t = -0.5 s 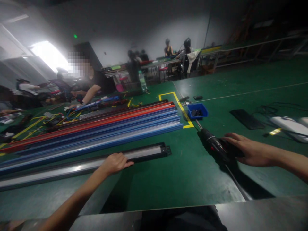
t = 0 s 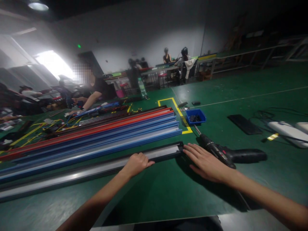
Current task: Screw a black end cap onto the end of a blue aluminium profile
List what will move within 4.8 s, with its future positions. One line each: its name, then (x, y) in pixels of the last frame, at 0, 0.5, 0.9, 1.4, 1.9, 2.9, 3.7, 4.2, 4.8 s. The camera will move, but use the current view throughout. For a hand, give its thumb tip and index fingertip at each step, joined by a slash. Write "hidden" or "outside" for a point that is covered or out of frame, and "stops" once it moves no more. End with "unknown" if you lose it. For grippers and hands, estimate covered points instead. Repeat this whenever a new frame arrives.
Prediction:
black aluminium profile with end cap: (96, 171) (98, 169) (90, 174) (90, 177) (117, 171) stops
blue aluminium profile: (94, 153) (94, 153) (94, 153) (94, 153) (94, 153) (102, 153) (108, 158) (111, 157) (114, 158)
blue aluminium profile: (94, 146) (94, 146) (94, 146) (94, 146) (94, 146) (94, 146) (94, 146) (94, 146) (108, 142)
left hand: (154, 162)/(144, 163) (109, 172)/(105, 170) (90, 179)/(88, 179) (90, 175)/(90, 170) (101, 150)/(101, 142) (96, 154)/(95, 156) (94, 155)/(92, 161) (96, 149)/(94, 148) (102, 148)/(98, 145)
right hand: (192, 163)/(183, 151) (183, 157)/(178, 145) (185, 156)/(180, 142) (189, 158)/(184, 142) (169, 133)/(170, 121) (169, 142)/(170, 132) (172, 141)/(177, 143) (171, 142)/(179, 145) (165, 130)/(170, 121)

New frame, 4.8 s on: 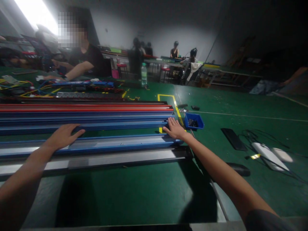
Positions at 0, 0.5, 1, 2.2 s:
blue aluminium profile: (94, 126) (98, 133) (96, 136) (97, 133)
left hand: (83, 131)/(79, 126) (78, 129)/(74, 132) unknown
right hand: (162, 127)/(168, 119) (166, 128)/(169, 126) (168, 131)/(172, 136) (161, 120)/(165, 113)

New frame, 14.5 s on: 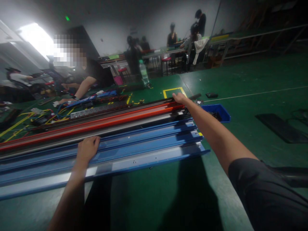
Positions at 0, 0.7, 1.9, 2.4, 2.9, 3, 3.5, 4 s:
black aluminium profile with end cap: (96, 133) (96, 133) (96, 133) (96, 133) (96, 133) (96, 133) (96, 133) (101, 139)
blue aluminium profile: (103, 142) (94, 148) (110, 145) (113, 144) stops
left hand: (99, 138)/(100, 139) (99, 137)/(100, 139) (101, 137)/(101, 136) (97, 140)/(98, 136) (96, 141)/(97, 139) (95, 141)/(97, 140) (95, 145)/(97, 143) (101, 140)/(101, 138)

